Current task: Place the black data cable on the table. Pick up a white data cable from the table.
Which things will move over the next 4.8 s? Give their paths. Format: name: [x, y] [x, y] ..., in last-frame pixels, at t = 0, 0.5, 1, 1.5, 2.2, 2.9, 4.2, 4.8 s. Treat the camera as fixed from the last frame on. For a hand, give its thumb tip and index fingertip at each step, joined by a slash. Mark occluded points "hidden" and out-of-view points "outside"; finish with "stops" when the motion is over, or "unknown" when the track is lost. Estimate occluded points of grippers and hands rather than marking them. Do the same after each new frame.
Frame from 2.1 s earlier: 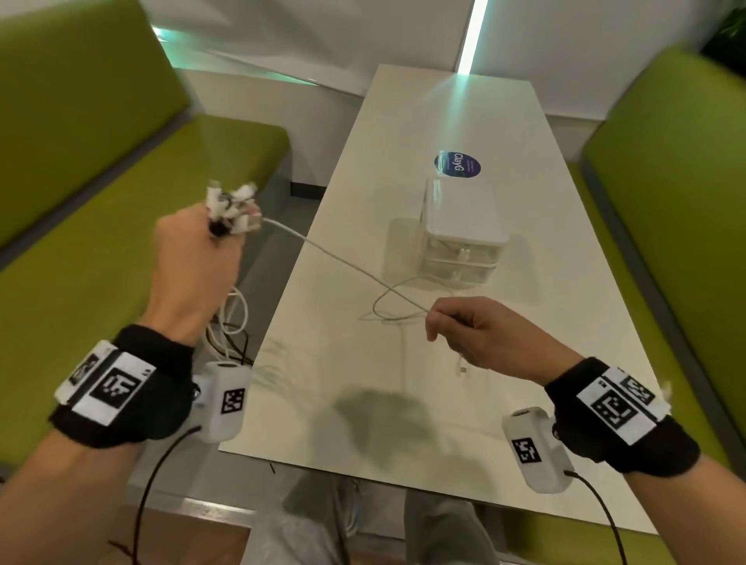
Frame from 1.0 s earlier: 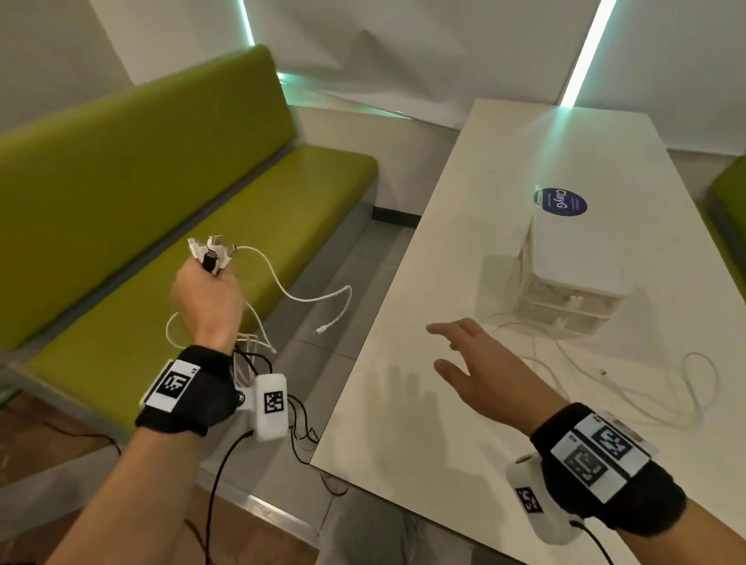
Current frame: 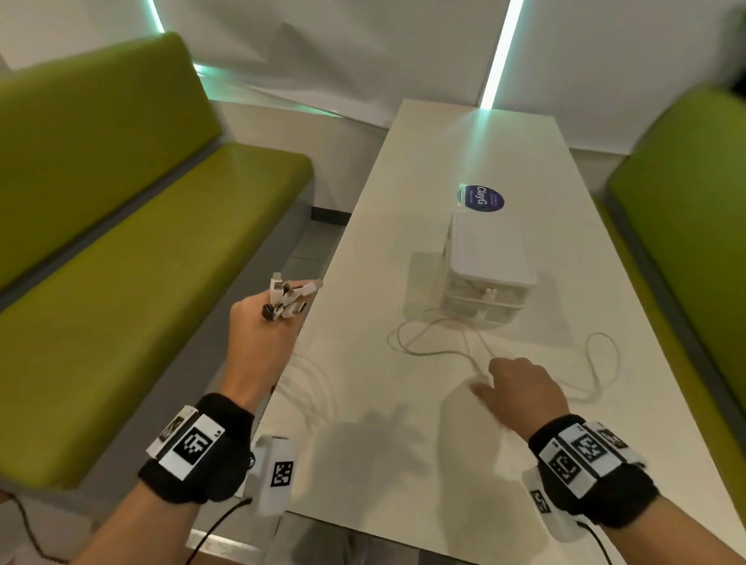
bundle of black and white data cables: [286, 299] [334, 328] [304, 337] [292, 338] [258, 343] [188, 239] [102, 2] outside
white data cable: [478, 350] [521, 347] [508, 354] [492, 356] [460, 346] [363, 295] [122, 222] hidden
left hand: [306, 291]/[320, 288] [348, 325]/[366, 319] [333, 322]/[350, 323] [295, 351]/[298, 373] [271, 342]/[273, 362] [205, 226]/[229, 227] [119, 191]/[119, 203] [56, 145]/[65, 181]
right hand: [474, 380]/[492, 379] [399, 350]/[391, 352] [338, 320]/[310, 327] [301, 391]/[282, 315] [223, 294]/[239, 286] [183, 287]/[165, 290] outside outside

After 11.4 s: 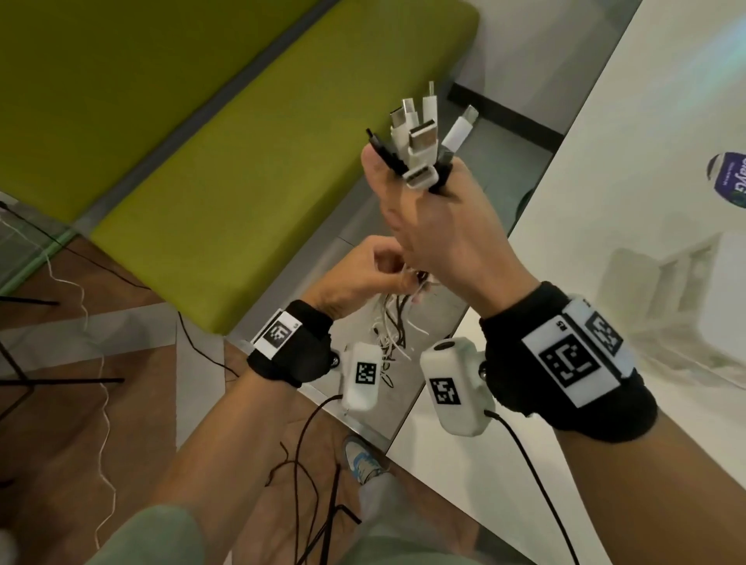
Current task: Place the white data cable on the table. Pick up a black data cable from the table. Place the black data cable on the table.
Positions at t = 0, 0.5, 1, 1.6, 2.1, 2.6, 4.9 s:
bundle of black and white data cables: [420, 151] [469, 191] [518, 230] [564, 345] [685, 374] [737, 451] hidden

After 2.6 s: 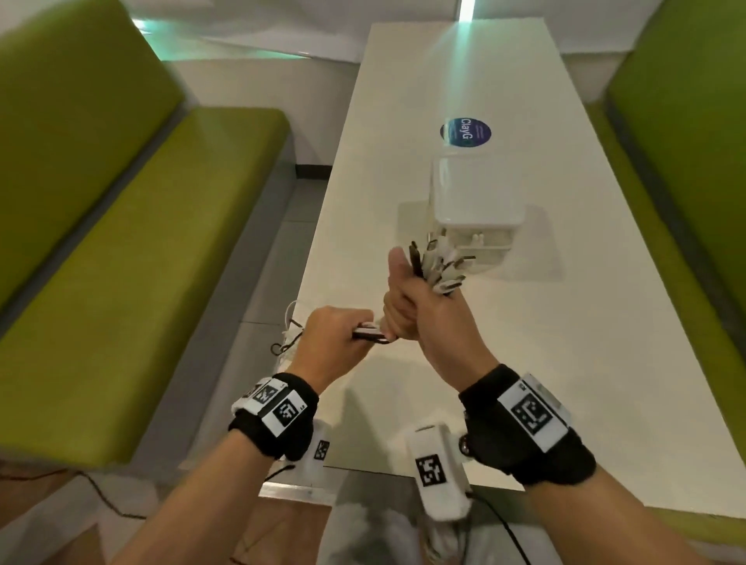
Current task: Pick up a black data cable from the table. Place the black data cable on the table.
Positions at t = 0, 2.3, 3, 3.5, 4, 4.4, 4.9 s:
bundle of black and white data cables: [438, 267] hidden hidden [548, 270] [485, 320] [474, 334] [466, 318]
left hand: [375, 325]/[358, 337] [608, 281]/[616, 265] [550, 218]/[567, 197] [507, 321]/[477, 330] [468, 343]/[421, 339] [447, 325]/[400, 333] [442, 307]/[421, 327]

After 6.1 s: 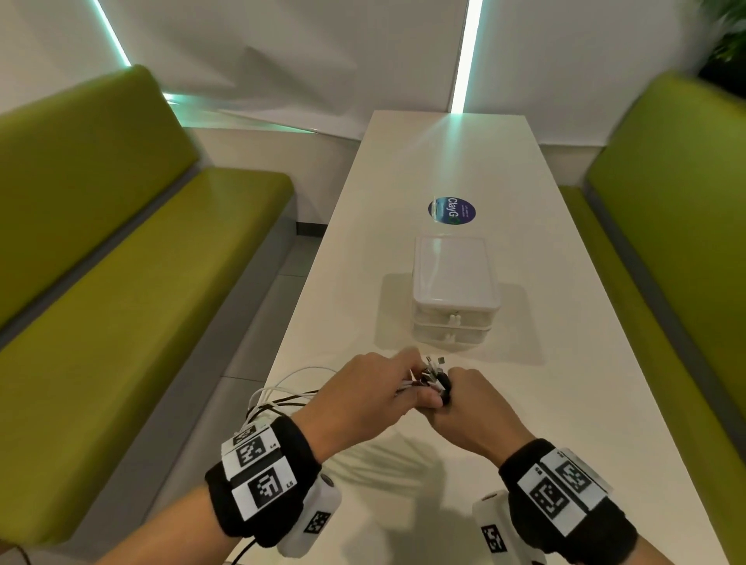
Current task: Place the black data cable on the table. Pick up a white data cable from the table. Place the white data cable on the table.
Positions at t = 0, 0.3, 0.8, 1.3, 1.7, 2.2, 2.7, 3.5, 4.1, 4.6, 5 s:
bundle of black and white data cables: [430, 381] [429, 376] [441, 379] [450, 389] [450, 377] [441, 410] [446, 432] [428, 415] [434, 415] [466, 414] [447, 445]
left hand: [441, 392]/[417, 385] [425, 394]/[393, 409] [403, 389]/[352, 410] [406, 377]/[373, 411] [435, 374]/[424, 428] [434, 437]/[385, 436] [387, 451]/[340, 440] [232, 408]/[243, 417] [217, 361]/[260, 342] [457, 431]/[436, 406] [428, 453]/[387, 440]
right hand: [415, 394]/[440, 404] [423, 386]/[444, 401] [427, 388]/[443, 403] [403, 395]/[440, 416] [412, 362]/[406, 353] [458, 338]/[458, 380] [487, 341]/[498, 390] [494, 328]/[502, 374] [488, 326]/[497, 372] [495, 322]/[501, 368] [418, 368]/[457, 401]

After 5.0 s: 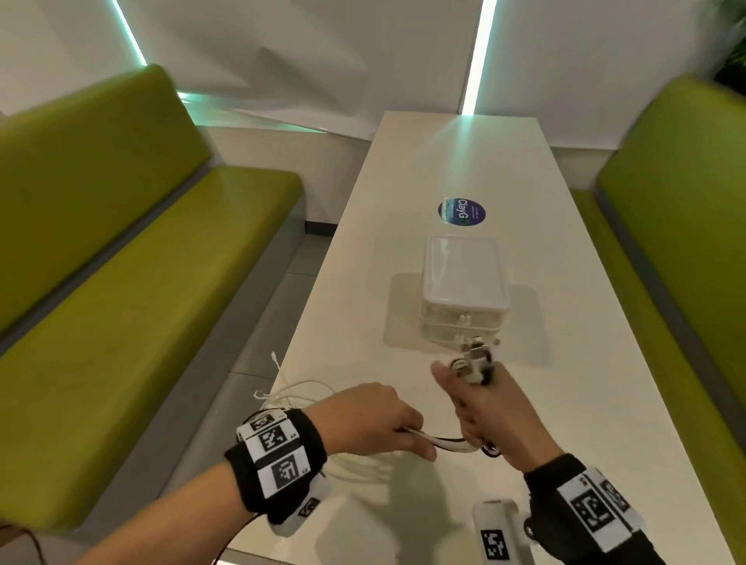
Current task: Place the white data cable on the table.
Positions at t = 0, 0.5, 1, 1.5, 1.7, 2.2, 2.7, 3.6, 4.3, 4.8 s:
bundle of black and white data cables: [457, 443] [423, 393] [424, 414] [426, 410] [432, 399] [452, 384] [428, 394] [464, 399] [441, 394] [447, 391]
left hand: [437, 450]/[396, 437] [424, 427]/[388, 423] [408, 436]/[374, 424] [417, 415]/[404, 408] [410, 409]/[385, 410] [402, 413]/[362, 417] [365, 414]/[332, 426] [409, 359]/[402, 384] [428, 380]/[414, 411] [433, 384]/[410, 428]
right hand: [430, 366]/[467, 399] [395, 415]/[398, 402] [398, 431]/[407, 418] [411, 439]/[414, 439] [416, 418]/[433, 425] [414, 387]/[436, 422] [392, 398]/[414, 433] [422, 371]/[434, 394] [407, 371]/[407, 360] [428, 351]/[422, 360]

